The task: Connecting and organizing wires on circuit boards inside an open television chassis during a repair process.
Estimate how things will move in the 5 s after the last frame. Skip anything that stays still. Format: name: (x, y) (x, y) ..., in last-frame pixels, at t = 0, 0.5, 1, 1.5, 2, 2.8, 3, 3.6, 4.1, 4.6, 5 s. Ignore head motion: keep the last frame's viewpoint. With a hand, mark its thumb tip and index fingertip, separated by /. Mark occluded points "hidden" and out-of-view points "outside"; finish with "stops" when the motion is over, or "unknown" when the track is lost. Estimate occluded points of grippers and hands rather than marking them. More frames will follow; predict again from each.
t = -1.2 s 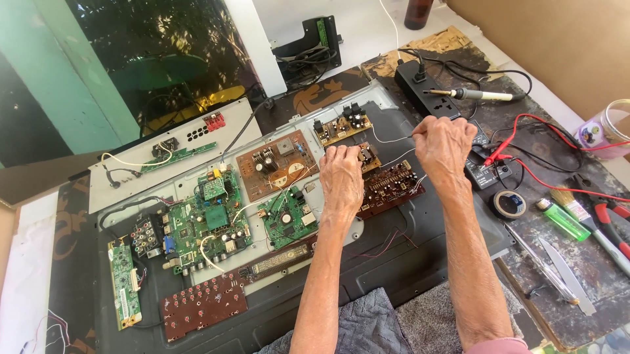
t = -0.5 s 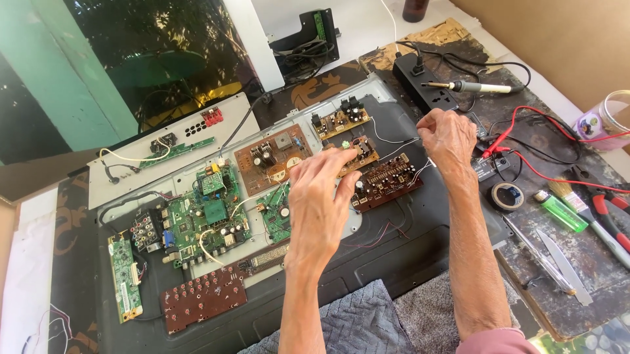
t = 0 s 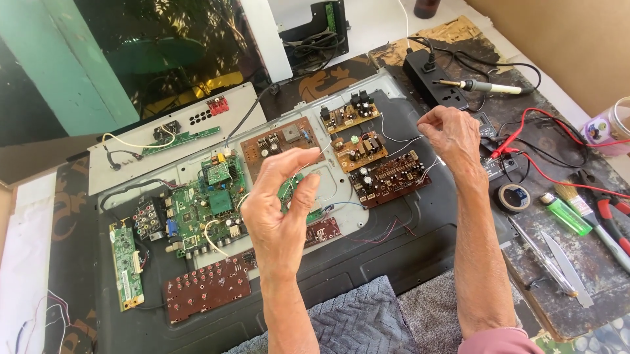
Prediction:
thin grey-white wire: (411, 141) (402, 148) (397, 141) (390, 142) (387, 140) (389, 149) (391, 148) (396, 146) (407, 139) (402, 143) (406, 139)
left hand: (316, 173)/(315, 153) (234, 172)/(260, 180) (269, 166)/(278, 161) (280, 163)/(286, 158) (286, 163)/(291, 159) (333, 160)/(334, 159) (329, 158)/(332, 157) (332, 159)/(335, 156) (324, 160)/(326, 163) (307, 156)/(318, 163) (294, 157)/(294, 180)
right hand: (419, 129)/(420, 127) (398, 139)/(402, 135) (378, 148)/(377, 139) (373, 151)/(371, 137) (373, 148)/(371, 134) (387, 142)/(391, 139) (395, 146)/(397, 143) (396, 141)/(400, 139) (412, 132)/(415, 130) (409, 137)/(407, 134) (402, 120)/(406, 122)

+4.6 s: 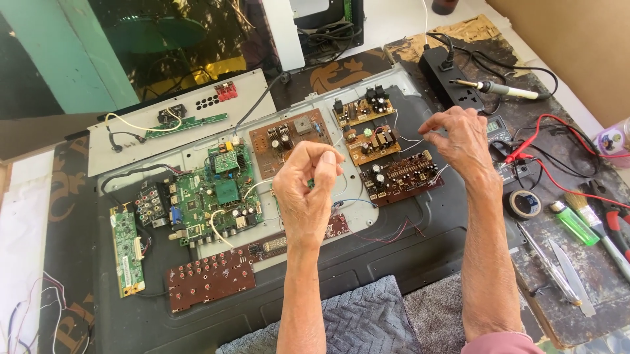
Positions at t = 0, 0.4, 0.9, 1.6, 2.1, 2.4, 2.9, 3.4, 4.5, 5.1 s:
thin grey-white wire: (417, 144) (423, 139) (412, 147) (403, 150) (403, 150) (402, 151) (412, 146) (421, 140) stops
left hand: (330, 153)/(341, 161) (319, 154)/(317, 178) (356, 153)/(364, 156) (355, 154)/(364, 156) (354, 154)/(362, 155) (352, 154)/(361, 155) (333, 150)/(337, 143) (321, 149)/(324, 143) stops
right hand: (425, 138)/(423, 134) (421, 120)/(426, 122) (416, 142)/(417, 138) (404, 151)/(409, 147) (403, 151)/(409, 149) (404, 150)/(409, 149) (414, 140)/(417, 140) (426, 140)/(424, 138) stops

